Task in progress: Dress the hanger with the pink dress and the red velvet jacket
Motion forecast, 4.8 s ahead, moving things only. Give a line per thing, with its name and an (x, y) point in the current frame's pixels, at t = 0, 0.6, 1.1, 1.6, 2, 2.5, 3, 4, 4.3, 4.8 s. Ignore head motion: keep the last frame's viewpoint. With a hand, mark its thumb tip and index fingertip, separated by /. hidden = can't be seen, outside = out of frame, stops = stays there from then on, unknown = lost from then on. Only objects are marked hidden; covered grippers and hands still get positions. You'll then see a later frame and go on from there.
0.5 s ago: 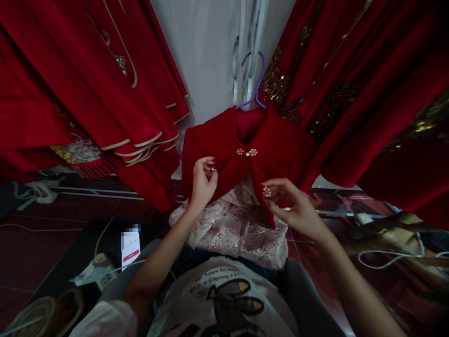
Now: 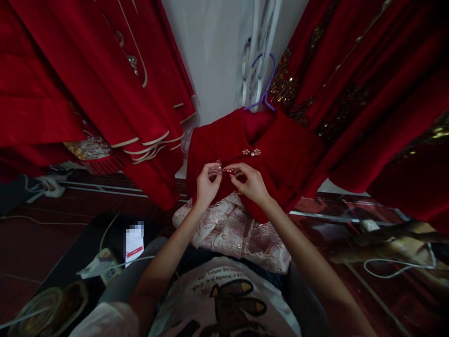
left hand: (222, 172)/(219, 166) (223, 169)/(222, 165) (210, 179)/(213, 175) (224, 201)/(222, 194) (230, 202)/(229, 198) (232, 201)/(230, 197) (230, 200)/(229, 197) (230, 201)/(229, 198) stops
right hand: (233, 177)/(225, 170) (228, 168)/(225, 166) (239, 180)/(239, 176) (242, 200)/(244, 193) (238, 204)/(239, 195) (234, 196)/(233, 192) (234, 194)/(233, 192) (235, 199)/(235, 195) stops

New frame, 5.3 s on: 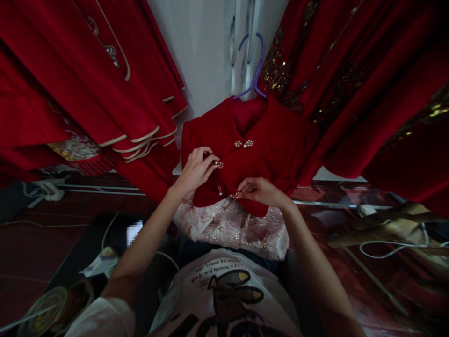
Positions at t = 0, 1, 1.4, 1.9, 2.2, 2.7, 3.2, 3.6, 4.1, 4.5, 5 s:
red velvet jacket: (243, 152) (246, 153) (246, 153) (244, 132) (244, 118) (251, 128) (190, 171) stops
pink brocade dress: (232, 227) (232, 227) (232, 227) (232, 227) (232, 227) (237, 199) (237, 198) (235, 204) (237, 205) (238, 202) (240, 200)
left hand: (216, 166)/(218, 160) (248, 146)/(247, 142) (248, 143)/(247, 145) (224, 145)/(220, 152) unknown
right hand: (239, 196)/(238, 193) (248, 202)/(247, 199) (252, 183)/(250, 182) (236, 135)/(267, 123) (275, 125)/(297, 122) (303, 114)/(305, 128) (327, 127)/(323, 128) (302, 162)/(300, 163) (304, 172)/(302, 174) (340, 156)/(337, 153) (304, 109)/(301, 107)

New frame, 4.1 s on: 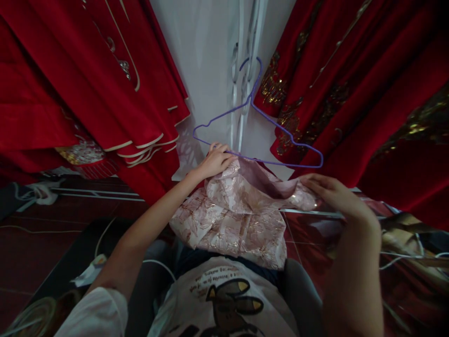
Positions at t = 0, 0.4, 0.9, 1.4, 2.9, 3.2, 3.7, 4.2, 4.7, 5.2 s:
red velvet jacket: (197, 177) (197, 177) (197, 177) (197, 177) (194, 181) (195, 180) (193, 185) (172, 166) (186, 164) (212, 152)
pink brocade dress: (237, 212) (238, 208) (241, 206) (235, 204) (234, 199) (234, 200) (235, 201) (234, 202) (235, 205) (239, 205)
left hand: (235, 159)/(233, 162) (224, 159)/(219, 162) (249, 171)/(243, 172) (183, 147)/(181, 151) (206, 167)/(206, 165) (196, 164)/(193, 166) (205, 176)/(204, 173) (188, 119)/(189, 125) (209, 118)/(206, 117) (221, 121)/(221, 125)
right hand: (301, 181)/(299, 183) (333, 167)/(331, 164) (300, 123)/(297, 122) (300, 124)/(297, 124) (292, 130)/(289, 131) (289, 129)/(288, 132) (291, 130)/(290, 132) (296, 131)/(295, 131) (294, 134)/(296, 133) (273, 125)/(277, 140)

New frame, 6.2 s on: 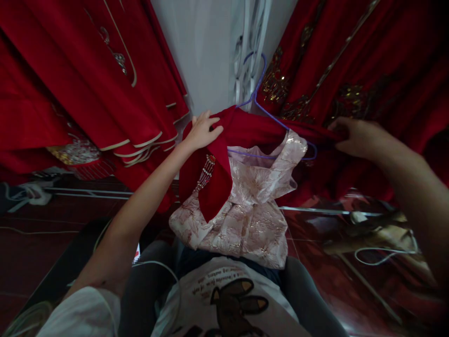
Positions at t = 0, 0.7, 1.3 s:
red velvet jacket: (221, 150) (242, 159) (243, 165)
left hand: (221, 127)/(219, 129) (226, 134)/(224, 134) (241, 157)/(237, 153)
right hand: (334, 145)/(328, 134) (248, 151)/(251, 145) (244, 165)/(250, 153)

